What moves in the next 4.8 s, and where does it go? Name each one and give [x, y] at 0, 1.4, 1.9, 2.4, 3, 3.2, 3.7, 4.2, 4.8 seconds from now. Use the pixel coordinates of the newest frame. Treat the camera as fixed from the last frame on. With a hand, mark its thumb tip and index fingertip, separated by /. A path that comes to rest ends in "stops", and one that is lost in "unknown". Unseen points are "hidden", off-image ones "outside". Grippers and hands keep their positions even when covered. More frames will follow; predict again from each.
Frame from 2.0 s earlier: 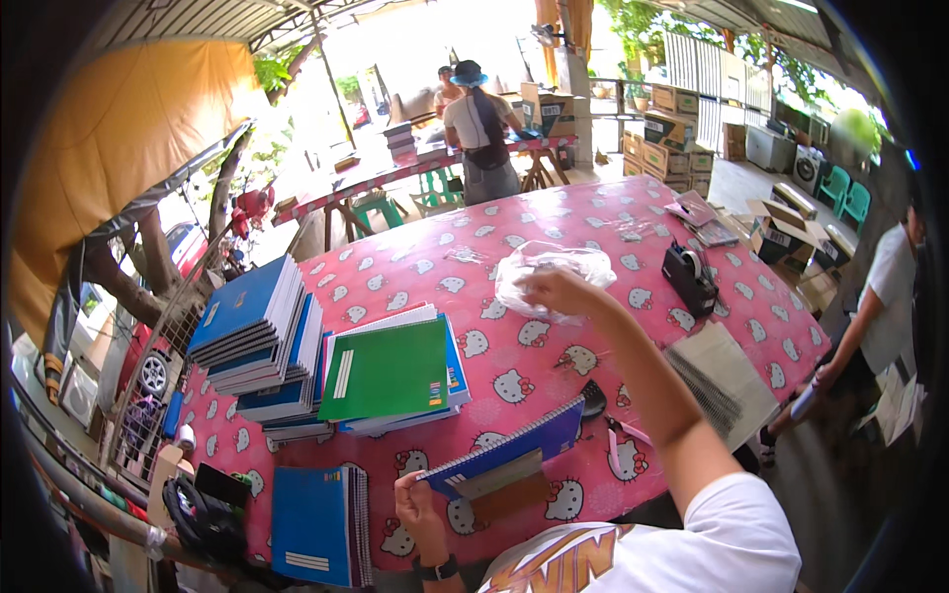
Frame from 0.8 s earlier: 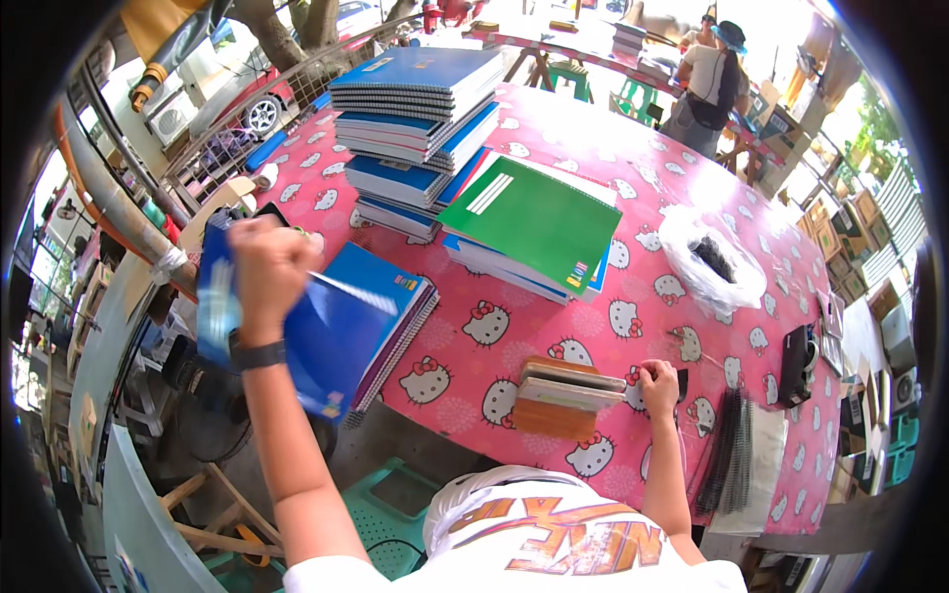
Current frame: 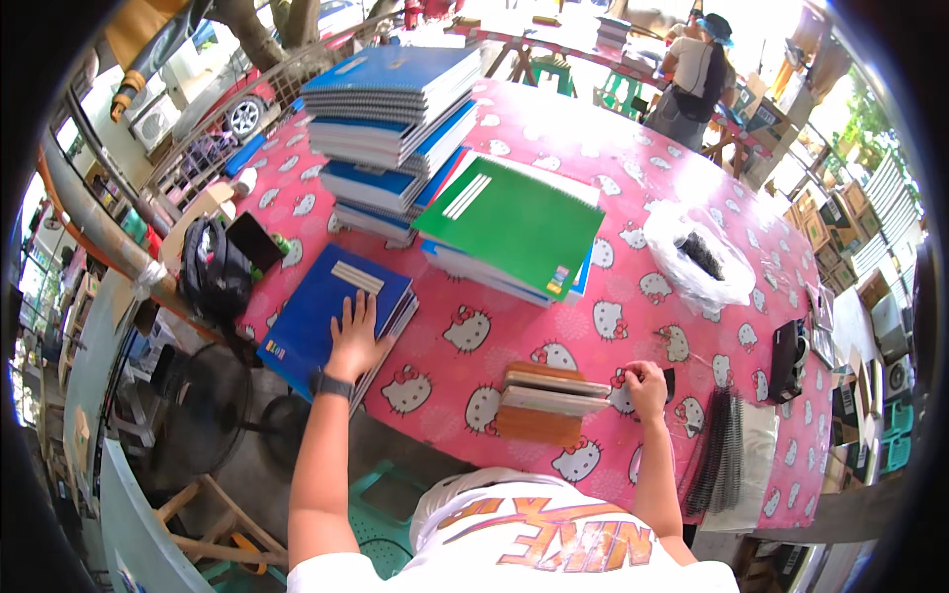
green notebook: [512, 225] [569, 285] [563, 328] [544, 370] [485, 360] [490, 360] [532, 370] [527, 358] [524, 366]
black spiral coil: hidden hidden hidden hidden hidden hidden [724, 405] [671, 417] [652, 429]
left hand: [385, 341]/[370, 297] [552, 357]/[556, 313] [499, 330]/[490, 307] [488, 369]/[485, 346] [418, 310]/[427, 302] [416, 307]/[430, 298] [611, 412]/[610, 366] [616, 405]/[620, 382] [607, 407]/[611, 401]
right hand: [627, 372]/[629, 368] [620, 328]/[614, 312] [632, 381]/[632, 369] [580, 414]/[595, 386] [653, 405]/[653, 391] [685, 414]/[693, 413] [704, 395]/[707, 386] [641, 407]/[640, 390] [625, 430]/[619, 409]

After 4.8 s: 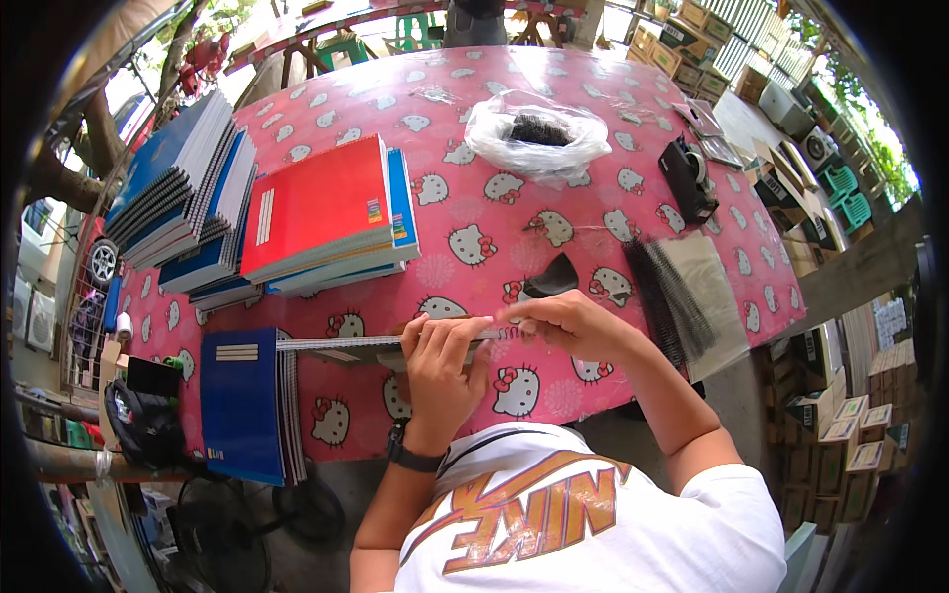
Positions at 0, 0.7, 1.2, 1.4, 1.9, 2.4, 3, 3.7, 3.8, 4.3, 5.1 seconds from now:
green notebook: [383, 348] [371, 350] [373, 347] [376, 347] [379, 349] [380, 346] [412, 349] [403, 331] [404, 327] [402, 330] [413, 336]
black rubber pad: [552, 277] [606, 295] [504, 282] [493, 289] [495, 315] [487, 308] [500, 306] [499, 269] [483, 303] [484, 303] [572, 299]
black spiral coil: [556, 332] [552, 324] [564, 310] [569, 323] [567, 341] [555, 336] [556, 338] [577, 329] [574, 326] [561, 315] [549, 305]
left hand: [490, 338]/[488, 331] [491, 334]/[486, 332] [495, 329]/[487, 319] [496, 336]/[487, 328] [470, 342]/[447, 338] [461, 346]/[432, 342] [452, 345]/[422, 332] [441, 323]/[434, 309] [440, 317]/[434, 303] [435, 314]/[435, 306] [480, 327]/[468, 320]
right hand: [529, 348]/[507, 332] [599, 291]/[572, 267] [524, 277]/[497, 280] [509, 285]/[488, 285] [532, 315]/[492, 316] [509, 315]/[488, 304] [514, 309]/[483, 308] [508, 331]/[480, 258] [506, 342]/[474, 282] [510, 354]/[469, 303] [597, 279]/[553, 288]

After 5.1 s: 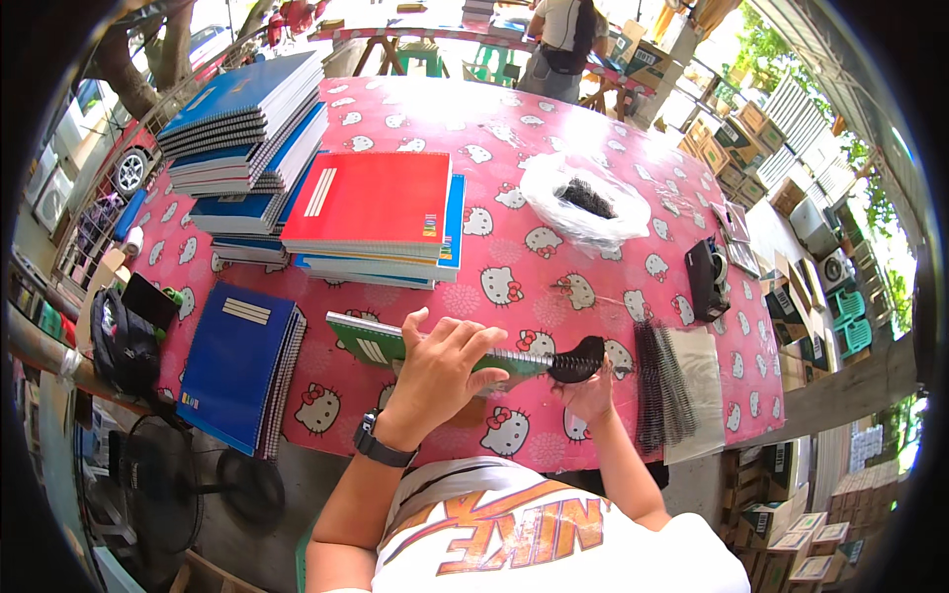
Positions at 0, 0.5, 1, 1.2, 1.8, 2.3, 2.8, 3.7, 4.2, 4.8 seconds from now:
green notebook: [437, 353] [447, 358] [438, 360] [446, 365] [440, 371] [444, 371] [458, 369] [472, 379] [462, 394] [361, 330]
black rubber pad: [578, 360] [516, 334] [499, 329] [490, 327] [483, 345] [473, 321] [456, 315] [469, 299] [599, 414] [599, 414]
black spiral coil: [556, 360] [560, 370] [546, 374] [538, 373] [515, 380] [503, 372] [492, 364] [498, 364] [467, 367] [360, 293]
left hand: [502, 362]/[492, 353] [471, 364]/[453, 352] [458, 363]/[439, 346] [457, 372]/[437, 355] [465, 370]/[433, 322] [409, 351]/[387, 324] [397, 347]/[380, 321] [396, 340]/[390, 315] [465, 362]/[461, 351] [242, 328]/[251, 327]
right hand: [606, 348]/[564, 346] [540, 352]/[511, 335] [508, 345]/[492, 328] [507, 337]/[491, 330] [515, 352]/[478, 335] [488, 336]/[467, 323] [474, 321]/[452, 319] [479, 316]/[472, 286] [473, 374]/[485, 348] [566, 298]/[591, 230]

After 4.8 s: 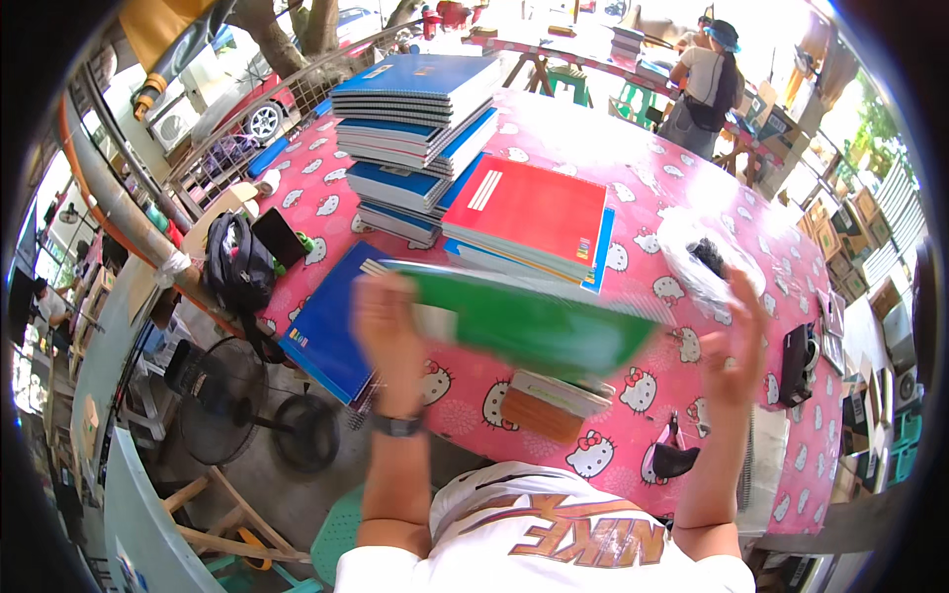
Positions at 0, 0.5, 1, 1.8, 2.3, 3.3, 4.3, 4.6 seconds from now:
green notebook: [519, 319] [354, 315] stops
red notebook: [526, 208] [526, 208] [524, 211] [528, 198] [535, 339] [528, 358] [552, 355] [557, 354]
black spiral coil: [526, 288] [392, 343] stops
left hand: [395, 287]/[401, 289] [289, 324]/[266, 324] [408, 326]/[396, 310] [549, 314]/[544, 263] [475, 319]/[478, 309] [462, 311]/[464, 287] [633, 394]/[621, 376] [633, 401]/[630, 379]
right hand: [692, 336]/[722, 284] [596, 319]/[595, 301] [555, 262]/[555, 261] [559, 248]/[559, 243] [603, 398]/[610, 375] [671, 399]/[675, 391] [662, 407]/[658, 380] [653, 406]/[655, 386]

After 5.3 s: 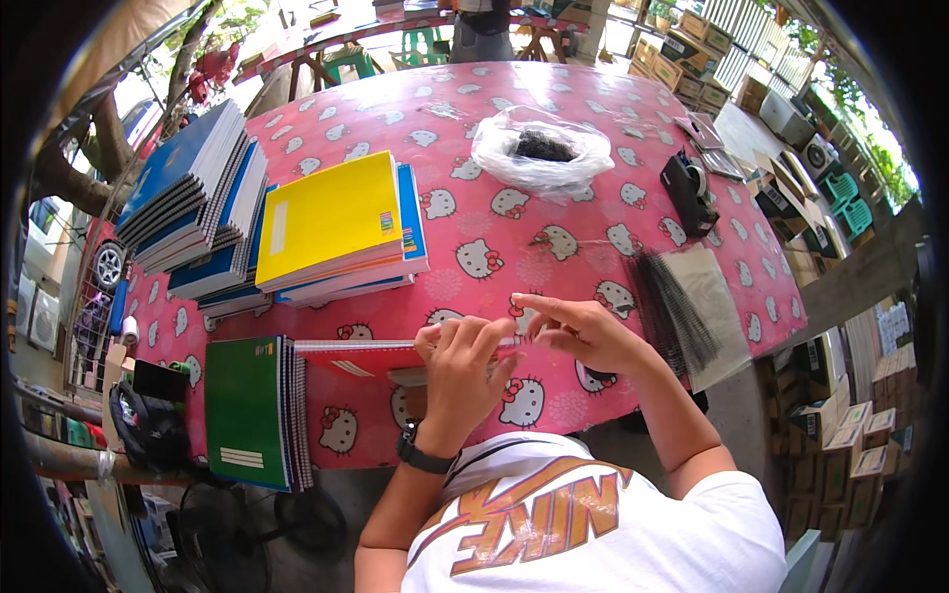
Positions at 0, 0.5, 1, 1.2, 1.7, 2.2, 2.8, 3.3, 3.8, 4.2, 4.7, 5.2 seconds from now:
red notebook: [397, 357] [395, 357] [397, 357] [397, 357] [394, 356] [393, 356] [402, 355] [403, 359] [404, 369] [410, 360] [404, 359] [428, 369]
black rubber pad: [599, 372] [601, 358] [538, 304] [531, 300] [636, 292] [542, 339] [506, 314] [500, 315] [479, 334] [455, 316] [435, 323] [455, 322]
black spiral coil: [564, 329] [562, 356] [562, 349] [564, 342] [563, 337] [569, 337] [571, 364] [556, 366] [543, 357] [515, 348] [463, 351] [477, 371]
left hand: [515, 346]/[510, 336] [520, 352]/[509, 349] [516, 360]/[507, 354] [518, 361]/[508, 355] [508, 356]/[496, 344] [504, 348]/[491, 340] [474, 362]/[454, 352] [458, 363]/[424, 322] [429, 368]/[385, 330] [422, 363]/[372, 326] [360, 366]/[322, 333] [363, 350]/[339, 321]
right hand: [544, 342]/[516, 313] [606, 372]/[625, 335] [535, 326]/[539, 295] [535, 332]/[529, 293] [647, 339]/[613, 297] [535, 363]/[544, 331] [516, 334]/[497, 325] [502, 332]/[491, 321] [474, 350]/[469, 326] [455, 353]/[448, 331] [439, 352]/[428, 328] [455, 331]/[435, 324]

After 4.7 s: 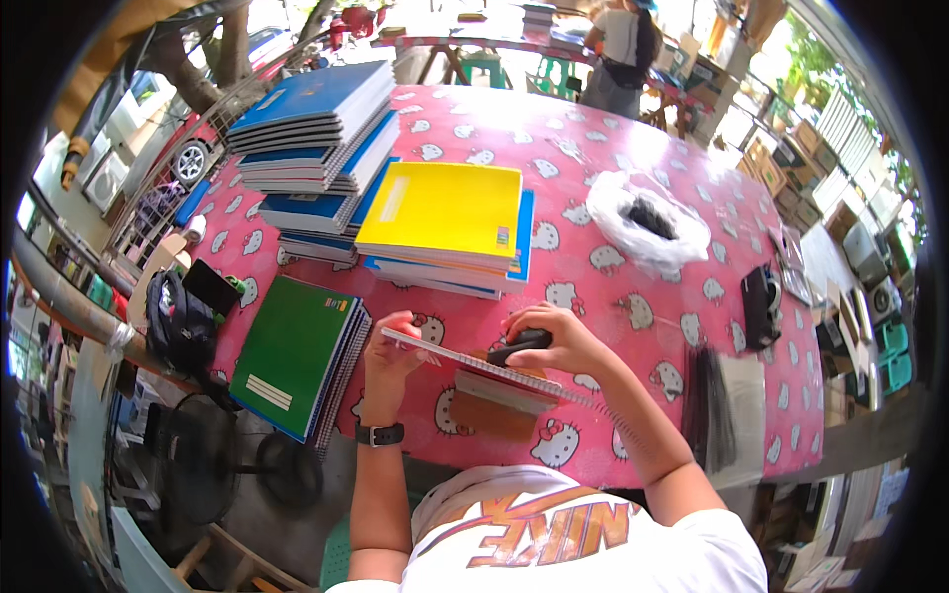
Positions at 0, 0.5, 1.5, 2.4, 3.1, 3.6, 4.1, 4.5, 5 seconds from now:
red notebook: [474, 368] [494, 385] [506, 380] [514, 377] [571, 383] [563, 385] [548, 383] [543, 386] [265, 364]
black rubber pad: [519, 347] [542, 353] [505, 336] [534, 336] stops
black spiral coil: [534, 381] [542, 403] [543, 395] [522, 359] [576, 370] [570, 374] [557, 376] [552, 369] [272, 356]
wooden notebook stand: [497, 405] [497, 405] [497, 405] [497, 405] [497, 405] [497, 405] [497, 405] [497, 405] [515, 397]
left hand: [432, 358]/[407, 314] [441, 344]/[427, 310] [452, 333]/[438, 299] [479, 370]/[457, 356] [444, 386]/[442, 374] [439, 384]/[435, 378] [441, 379]/[437, 365] [460, 371]/[467, 358] [138, 309]/[170, 305]
right hand: [515, 374]/[510, 349] [540, 361]/[519, 348] [504, 341]/[494, 326] [554, 395]/[552, 351] [469, 390]/[470, 373] [444, 394]/[451, 372] [454, 393]/[453, 374] [695, 338]/[703, 314] [555, 391]/[561, 365]

